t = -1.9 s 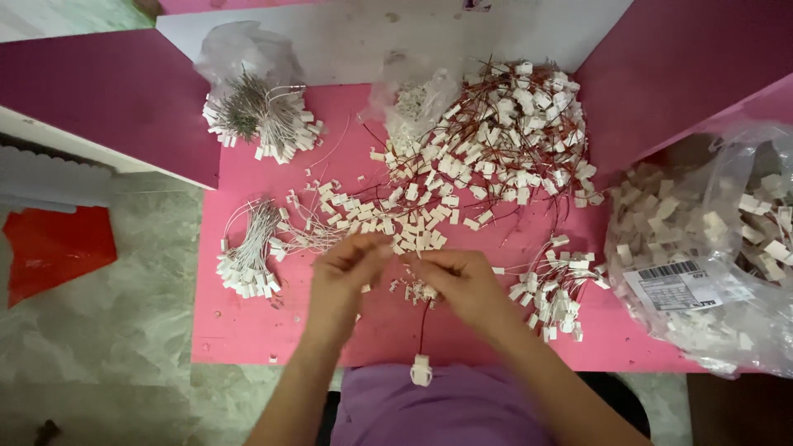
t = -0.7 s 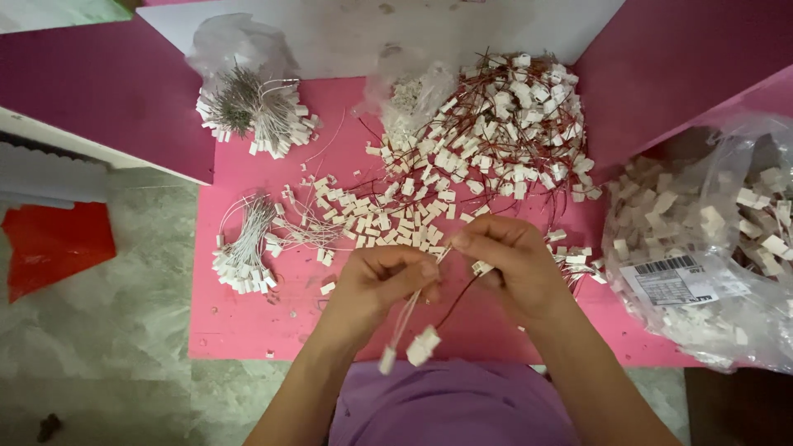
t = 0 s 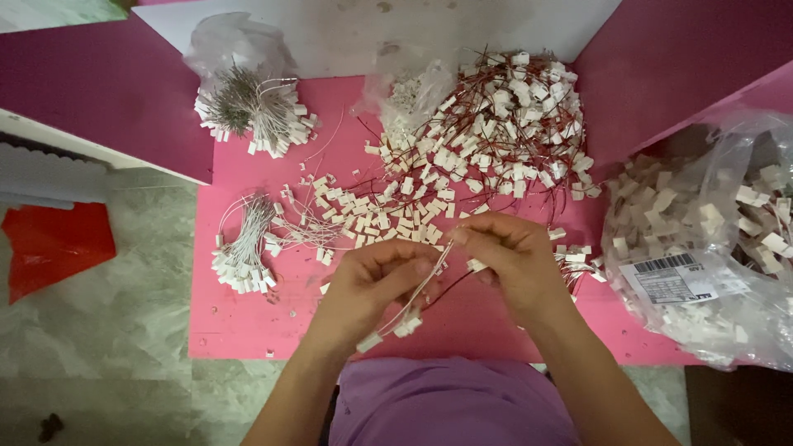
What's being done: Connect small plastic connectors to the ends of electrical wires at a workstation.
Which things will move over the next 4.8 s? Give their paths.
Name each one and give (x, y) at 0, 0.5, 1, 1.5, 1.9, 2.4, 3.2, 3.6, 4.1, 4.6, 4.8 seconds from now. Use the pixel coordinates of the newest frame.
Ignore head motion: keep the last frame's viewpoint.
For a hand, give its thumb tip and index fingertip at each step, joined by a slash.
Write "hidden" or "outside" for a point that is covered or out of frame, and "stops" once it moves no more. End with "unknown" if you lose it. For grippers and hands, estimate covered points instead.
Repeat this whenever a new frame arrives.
red wire with white connectors: (444, 291) (462, 286) (464, 281) (460, 283) (463, 291) (441, 347) (425, 346) (452, 301) (443, 296) (443, 282) (441, 284)
white wire pair with white plug: (414, 296) (430, 276) (432, 277) (433, 280) (439, 290) (409, 239) (405, 247) (407, 304) (399, 305) (400, 316) (396, 319)
left hand: (421, 266)/(433, 264) (384, 286)/(407, 293) (397, 303)/(403, 303) (403, 302)/(411, 300) (420, 327)/(434, 321) (406, 263)/(412, 254) (387, 204)/(399, 200) (433, 262)/(444, 263) (438, 268)/(437, 280) (435, 286)/(427, 295) (438, 287)/(430, 297)
right hand: (461, 236)/(452, 229) (487, 224)/(479, 222) (493, 226)/(484, 225) (486, 230)/(481, 231) (477, 225)/(472, 224) (430, 287)/(421, 280) (415, 310)/(435, 319) (468, 240)/(460, 241) (462, 250)/(454, 246) (485, 252)/(474, 232) (482, 249)/(470, 232)

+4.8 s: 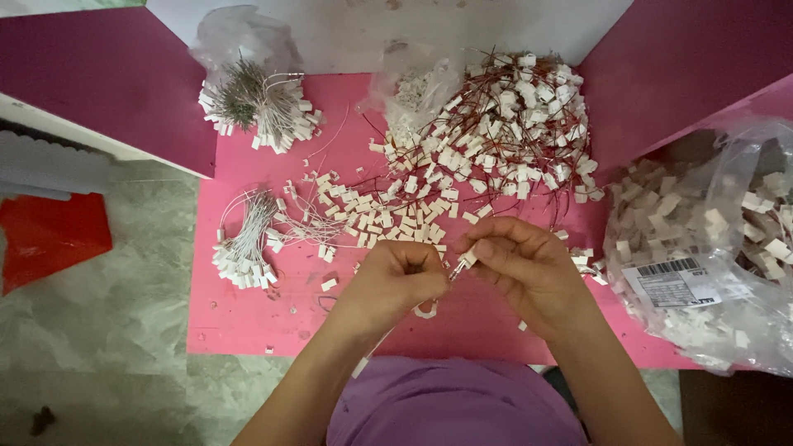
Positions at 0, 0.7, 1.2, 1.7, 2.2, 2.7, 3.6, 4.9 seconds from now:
red wire with white connectors: (446, 284) (435, 276) (439, 272) (449, 270) (494, 255) (499, 282) (476, 306) (482, 270)
white wire pair with white plug: (400, 318) (389, 313) (399, 296) (406, 276) (476, 249) (471, 274) (445, 318) (437, 292)
left hand: (443, 287)/(434, 297) (430, 275)/(425, 290) (440, 272)/(443, 281) (444, 265)/(441, 277) (419, 245)/(423, 245) (444, 264)/(439, 260) (483, 279)/(484, 260) (474, 278)/(475, 263)
right hand: (488, 248)/(475, 231) (461, 255)/(456, 238) (466, 252)/(455, 245) (458, 254)/(449, 244) (537, 226)/(524, 229) (525, 255)/(516, 261) (494, 265)/(487, 276) (492, 253)/(495, 261)

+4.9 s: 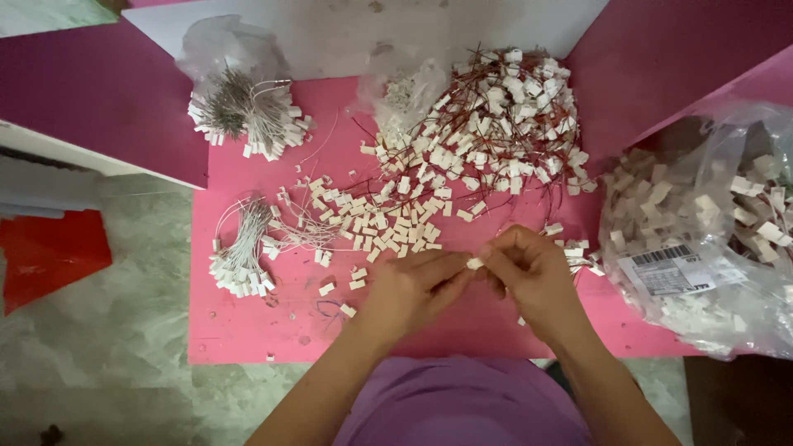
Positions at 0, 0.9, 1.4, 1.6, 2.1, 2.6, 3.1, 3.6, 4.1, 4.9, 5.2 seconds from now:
red wire with white connectors: (471, 269) (545, 257) hidden hidden hidden hidden hidden hidden hidden hidden hidden
white wire pair with white plug: (428, 292) (520, 255) hidden hidden hidden hidden hidden hidden hidden hidden hidden
red wire with white connectors: hidden hidden (389, 237) (392, 238) (418, 242) (409, 252) (419, 295) (411, 290) (410, 298) stops
small white connector housing: hidden hidden hidden (441, 239) (437, 242) (417, 282) (433, 273) (450, 264) (468, 255) (471, 260) (472, 266)
left hand: (462, 277)/(464, 262) (386, 203)/(380, 205) (388, 221)/(392, 222) (389, 224)/(397, 221) (421, 236)/(429, 233) (399, 220)/(412, 222) (431, 257)/(441, 267) (425, 259)/(435, 272) (426, 266)/(432, 275) (436, 277)/(435, 291) (437, 284)/(434, 295)
right hand: (480, 252)/(484, 260) (549, 242)/(552, 238) (438, 254)/(438, 241) (445, 245)/(446, 227) (439, 247)/(435, 257) (424, 290)/(419, 286) (462, 244)/(453, 253) (461, 239)/(446, 237) (481, 266)/(457, 242) (489, 246)/(466, 256) (487, 252)/(468, 261)

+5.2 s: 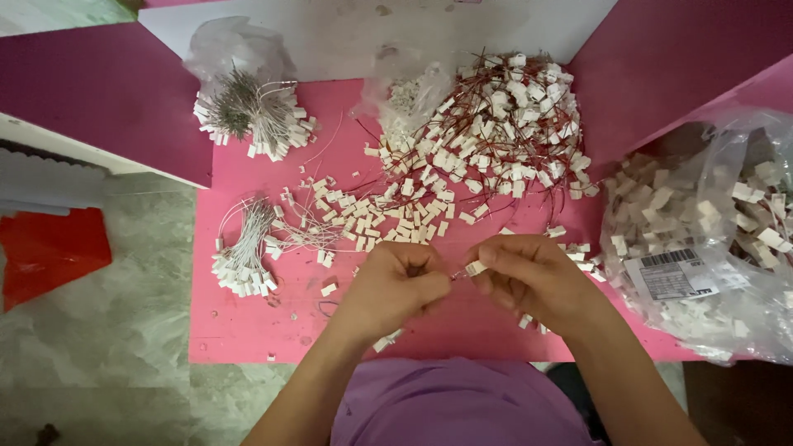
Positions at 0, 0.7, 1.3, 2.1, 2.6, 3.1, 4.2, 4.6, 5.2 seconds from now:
red wire with white connectors: (415, 306) (414, 305) (419, 306) (428, 293) (476, 288) (460, 297) (458, 274) (464, 278) (464, 307)
small white connector housing: (476, 268) (477, 270) (459, 271) (463, 268) (500, 272) (485, 276) (481, 263) (484, 264) (487, 290)
left hand: (440, 286)/(438, 297) (442, 278)/(439, 291) (446, 276)/(444, 291) (448, 271)/(451, 277) (432, 272)/(428, 267) (473, 272)/(475, 258) (470, 276)/(473, 239) (474, 278)/(482, 228) (413, 273)/(414, 270)
right hand: (490, 254)/(471, 263) (495, 254)/(475, 262) (467, 263)/(452, 264) (473, 259)/(459, 259) (505, 261)/(497, 271) (491, 263)/(483, 272) (494, 252)/(489, 257) (491, 249)/(495, 265) (489, 278)/(483, 282)

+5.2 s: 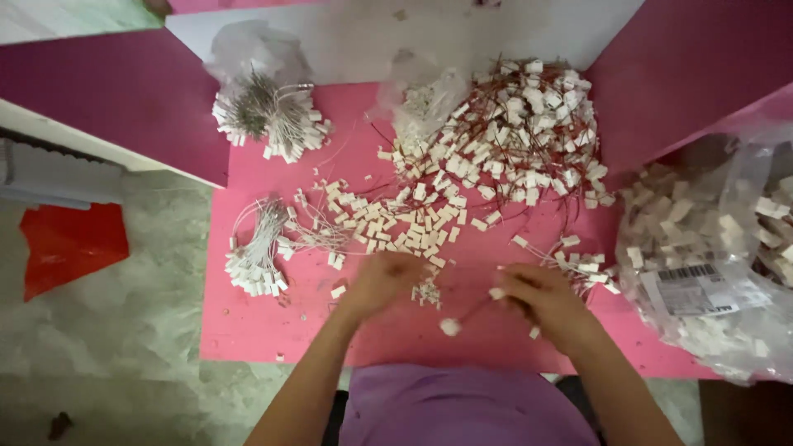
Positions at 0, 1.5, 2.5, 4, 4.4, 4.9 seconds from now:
red wire with white connectors: (473, 310) (411, 325) (413, 309) (443, 336) (435, 324) (442, 330)
small white connector housing: (497, 294) (415, 292) (418, 293) (443, 296) stops
white wire pair with white plug: hidden (369, 259) (377, 246) (376, 262) (398, 233) (405, 224)
left hand: (424, 274)/(424, 271) (330, 248)/(340, 248) (306, 237)/(302, 228) (404, 264)/(413, 253) (406, 249)/(414, 256) (409, 247)/(416, 248)
right hand: (499, 281)/(493, 285) (401, 271)/(393, 278) (403, 274)/(399, 282) (430, 275)/(419, 284) (427, 270)/(414, 276) (428, 272)/(413, 279)

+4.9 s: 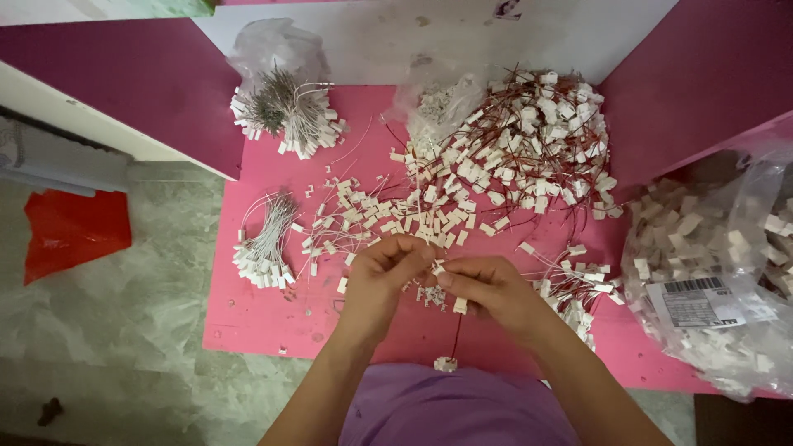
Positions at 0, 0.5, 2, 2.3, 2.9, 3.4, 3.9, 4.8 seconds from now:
red wire with white connectors: (456, 336) (461, 362) (480, 308) (481, 312) (468, 308) (461, 301) (457, 297) (450, 300)
small white connector housing: (461, 305) (460, 332) (492, 281) (492, 285) (483, 285) (477, 283) (478, 279) (477, 275)
white wire pair with white plug: (424, 229) (413, 250) (437, 319) (430, 320) (427, 315) (424, 319) (424, 317) (411, 318)
left hand: (428, 252)/(434, 253) (394, 212)/(401, 213) (451, 265)/(464, 276) (447, 266)/(459, 273) (448, 268)/(456, 281) (449, 269)/(453, 288) (452, 276)/(456, 290) (444, 288)/(440, 297)
right hand: (444, 278)/(428, 284) (443, 305)/(431, 308) (481, 249)/(472, 253) (482, 253)/(479, 259) (480, 260)/(478, 272) (475, 269)/(467, 267) (475, 263)/(468, 263) (486, 250)/(473, 268)

